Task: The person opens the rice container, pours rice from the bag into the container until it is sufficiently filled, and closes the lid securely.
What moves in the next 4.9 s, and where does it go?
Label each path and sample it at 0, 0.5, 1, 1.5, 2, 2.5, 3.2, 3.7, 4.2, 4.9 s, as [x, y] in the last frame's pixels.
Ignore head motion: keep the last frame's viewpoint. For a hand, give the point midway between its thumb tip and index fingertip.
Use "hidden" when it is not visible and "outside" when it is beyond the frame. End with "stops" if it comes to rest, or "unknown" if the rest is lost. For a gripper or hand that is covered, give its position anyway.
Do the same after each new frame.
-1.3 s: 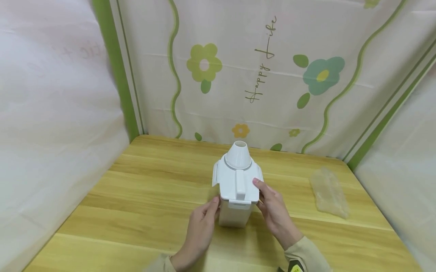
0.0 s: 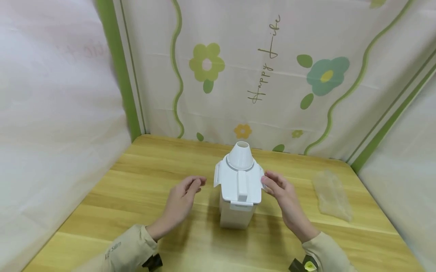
left hand: [203, 180] [209, 175] [216, 176] [217, 177] stops
right hand: [266, 177] [259, 184] [252, 196] [253, 196] unknown

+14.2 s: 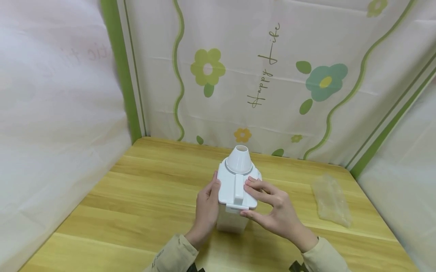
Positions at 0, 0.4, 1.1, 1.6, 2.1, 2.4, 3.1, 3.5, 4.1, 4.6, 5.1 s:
left hand: [218, 178] [218, 177] [218, 178] [218, 178] [220, 179] [220, 179] [216, 176] [223, 187] [225, 192] stops
right hand: [243, 203] [244, 203] [244, 203] [244, 203] [243, 203] [243, 203] [243, 204] [261, 192] [266, 186] [258, 187] [255, 186]

